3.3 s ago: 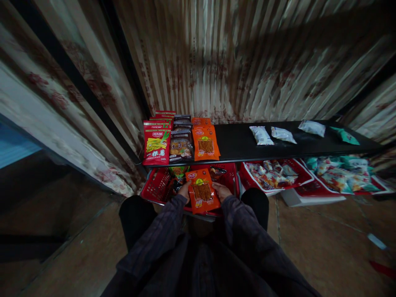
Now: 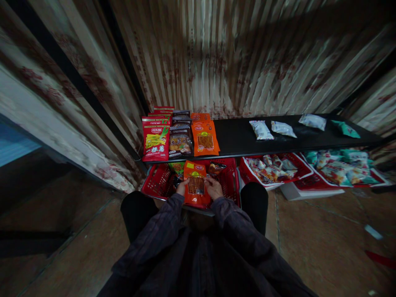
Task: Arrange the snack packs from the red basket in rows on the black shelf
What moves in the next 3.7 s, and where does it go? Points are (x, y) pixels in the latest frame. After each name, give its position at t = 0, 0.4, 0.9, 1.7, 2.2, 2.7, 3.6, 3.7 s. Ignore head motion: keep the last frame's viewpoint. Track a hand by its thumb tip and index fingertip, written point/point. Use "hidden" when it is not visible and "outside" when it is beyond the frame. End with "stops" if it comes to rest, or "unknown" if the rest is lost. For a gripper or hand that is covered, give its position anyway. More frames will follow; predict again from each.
orange snack stick pack: (196, 185) (198, 184) (201, 179) (206, 168) (207, 166) (208, 163) (211, 161) (218, 164)
right hand: (202, 181)/(202, 180) (207, 183)/(209, 182) (212, 180)/(212, 177) (216, 167)/(218, 163) (217, 165)/(218, 161) (219, 163)/(220, 160) (217, 160)/(216, 155) (219, 158)/(216, 154)

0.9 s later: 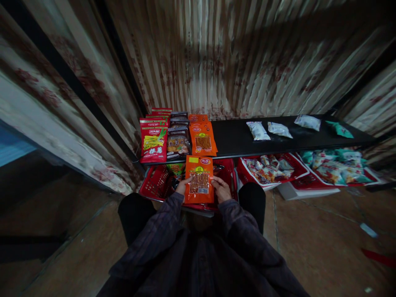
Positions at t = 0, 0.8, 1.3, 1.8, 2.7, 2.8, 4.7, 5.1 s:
orange snack stick pack: (199, 180) (204, 169) (205, 167) (206, 164) (209, 162) (216, 165) (212, 163) (207, 149)
left hand: (194, 175)/(197, 173) (197, 169)/(199, 161) (198, 171)/(199, 163) (200, 168)/(200, 161) (202, 160)/(206, 155) (204, 161)/(209, 155) (202, 163)/(202, 164) (196, 152)/(197, 152)
right hand: (210, 181)/(211, 178) (214, 167)/(216, 164) (215, 166)/(217, 162) (217, 163)/(218, 160) (215, 161)/(214, 156) (216, 158)/(214, 155) (219, 151)/(217, 156) (213, 138)/(213, 143)

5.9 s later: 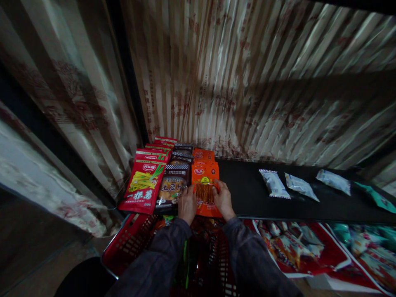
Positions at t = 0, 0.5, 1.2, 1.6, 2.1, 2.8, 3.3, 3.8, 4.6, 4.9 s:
left hand: (192, 194)/(194, 186) (193, 195)/(195, 188) (207, 198)/(206, 184) (212, 203)/(211, 184) (209, 175)/(203, 165) (207, 172)/(203, 166) (209, 172)/(203, 165) (209, 183)/(203, 172) (205, 186)/(205, 178) (202, 215)/(203, 199)
right hand: (214, 188)/(212, 180) (215, 188)/(211, 181) (215, 188)/(213, 181) (218, 178)/(218, 171) (214, 163)/(216, 160) (212, 166)/(212, 162) (211, 165)/(215, 161) (215, 168)/(218, 163) (208, 182)/(208, 176) (206, 192)/(209, 182)

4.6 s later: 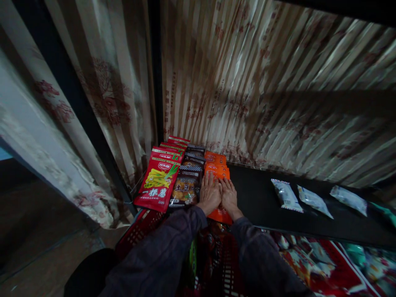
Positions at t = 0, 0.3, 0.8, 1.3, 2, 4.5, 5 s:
left hand: (218, 189)/(217, 180) (213, 218)/(214, 201) (215, 221)/(213, 203) (197, 219)/(202, 207) (160, 176)/(155, 168) (160, 170)/(158, 162) (161, 170)/(158, 162)
right hand: (220, 185)/(219, 179) (219, 195)/(221, 185) (218, 199)/(217, 190) (213, 203)/(214, 192) (177, 179)/(179, 170) unknown

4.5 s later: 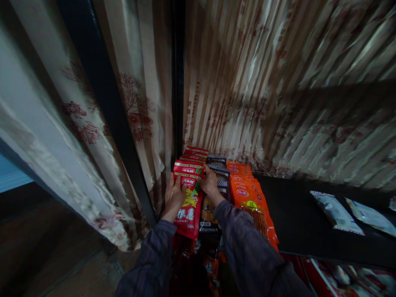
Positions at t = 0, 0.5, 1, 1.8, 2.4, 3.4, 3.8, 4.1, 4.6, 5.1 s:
left hand: (183, 184)/(179, 175) (183, 184)/(179, 176) (189, 186)/(188, 177) (189, 187)/(183, 176) (197, 188)/(194, 176) (219, 217)/(220, 197) (221, 214)/(217, 197) stops

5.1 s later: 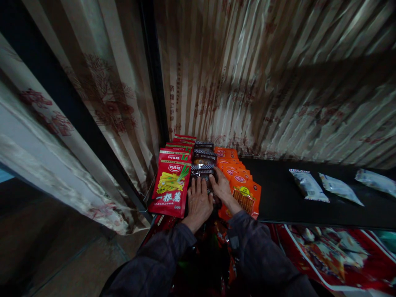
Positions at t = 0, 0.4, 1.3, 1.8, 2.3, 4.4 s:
left hand: (208, 194)/(204, 180) (208, 192)/(204, 180) (208, 191)/(203, 179) (207, 190)/(202, 178) (207, 190)/(203, 178) (207, 166)/(202, 160)
right hand: (211, 175)/(212, 167) (212, 171)/(212, 166) (213, 172)/(213, 167) (212, 172)/(213, 167) (211, 172)/(212, 166) (213, 167)/(213, 159)

